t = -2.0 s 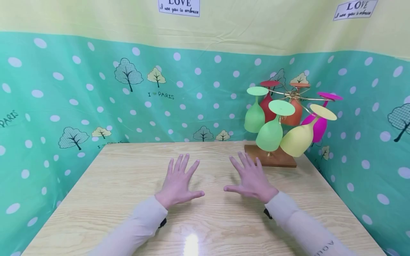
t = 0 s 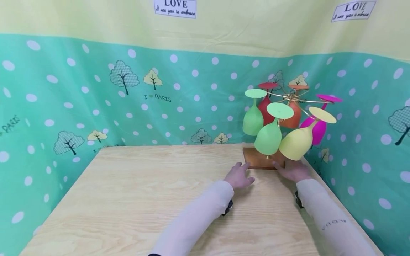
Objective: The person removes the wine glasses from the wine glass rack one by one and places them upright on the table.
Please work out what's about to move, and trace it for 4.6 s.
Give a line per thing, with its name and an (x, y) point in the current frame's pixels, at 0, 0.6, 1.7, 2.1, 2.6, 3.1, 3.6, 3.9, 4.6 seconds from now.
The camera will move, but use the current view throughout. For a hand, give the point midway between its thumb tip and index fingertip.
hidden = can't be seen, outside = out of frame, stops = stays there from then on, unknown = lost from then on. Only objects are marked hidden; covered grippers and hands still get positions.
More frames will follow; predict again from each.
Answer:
gold wine glass rack with wooden base: (279, 132) (279, 132) (277, 132) (274, 132) (273, 131) (272, 131) (272, 131) (271, 131) (265, 131)
yellow plastic wine glass: (301, 139) (301, 138) (299, 139) (296, 139) (295, 140) (295, 140) (295, 141) (293, 140) (286, 141)
magenta plastic wine glass: (318, 127) (318, 127) (316, 128) (314, 128) (311, 129) (310, 129) (310, 129) (309, 129) (303, 129)
left hand: (251, 171) (253, 175) (252, 176) (249, 177) (244, 170) (241, 168) (241, 166) (241, 168) (235, 167)

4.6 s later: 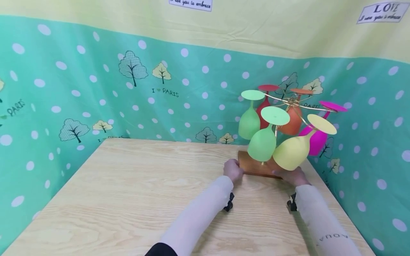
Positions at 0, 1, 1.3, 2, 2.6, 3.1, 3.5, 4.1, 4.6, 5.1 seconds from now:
gold wine glass rack with wooden base: (275, 135) (263, 135) (258, 134) (249, 133) (242, 133) (236, 132) (232, 132) (227, 131) (222, 131) (219, 131)
yellow plastic wine glass: (297, 147) (282, 146) (277, 146) (265, 145) (258, 144) (252, 142) (246, 142) (240, 142) (235, 142) (232, 142)
magenta plastic wine glass: (318, 137) (303, 135) (299, 135) (288, 134) (280, 133) (272, 132) (268, 131) (262, 130) (257, 130) (253, 129)
left hand: (240, 170) (228, 168) (224, 168) (217, 168) (210, 168) (205, 167) (200, 168) (196, 168) (193, 168) (189, 168)
right hand: (278, 168) (266, 168) (261, 167) (253, 166) (246, 165) (240, 164) (236, 164) (232, 165) (227, 165) (223, 166)

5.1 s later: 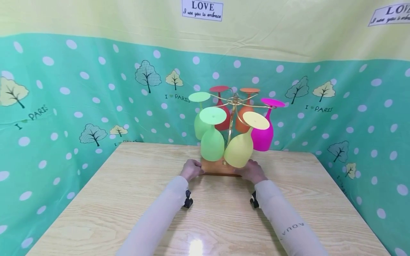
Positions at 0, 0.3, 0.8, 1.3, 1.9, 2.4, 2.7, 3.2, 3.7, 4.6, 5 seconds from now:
gold wine glass rack with wooden base: (229, 134) (227, 134) (223, 134) stops
yellow plastic wine glass: (242, 144) (239, 144) (234, 144) (232, 144) (231, 144) (231, 144) (231, 144) (231, 144) (231, 144) (234, 146) (229, 144)
magenta plastic wine glass: (263, 132) (261, 132) (256, 132) (254, 132) (255, 132) (250, 131) stops
right hand: (234, 169) (232, 170) (229, 170) (227, 169) (227, 169) (237, 171) (248, 169) (259, 147) (261, 130) (245, 124) (239, 118)

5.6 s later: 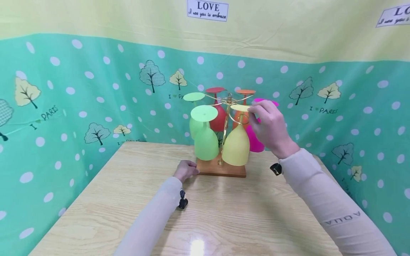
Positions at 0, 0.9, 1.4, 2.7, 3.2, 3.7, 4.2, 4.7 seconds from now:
yellow plastic wine glass: (237, 141) (250, 161) (244, 173) (226, 186) (217, 186) (203, 185) (188, 178) (170, 169)
left hand: (195, 170) (195, 170) (194, 172) (213, 198) (202, 197) (187, 195) (171, 186) (160, 170)
right hand: (248, 112) (274, 135) (272, 156) (255, 183) (246, 183) (248, 174) (245, 170) (244, 169)

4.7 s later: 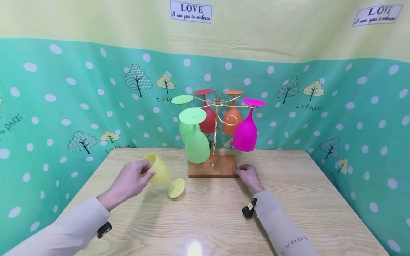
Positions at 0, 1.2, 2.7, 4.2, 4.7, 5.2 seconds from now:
yellow plastic wine glass: (161, 174) (128, 146) (122, 149) stops
left hand: (149, 176) (124, 142) (116, 142) (176, 166) (184, 170) (186, 171)

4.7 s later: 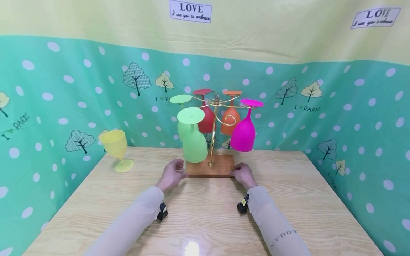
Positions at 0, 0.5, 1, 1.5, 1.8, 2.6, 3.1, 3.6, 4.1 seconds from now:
right hand: (232, 172) (232, 172) (232, 172) (239, 163) (258, 141) (269, 106) (252, 105) (256, 107) (256, 110)

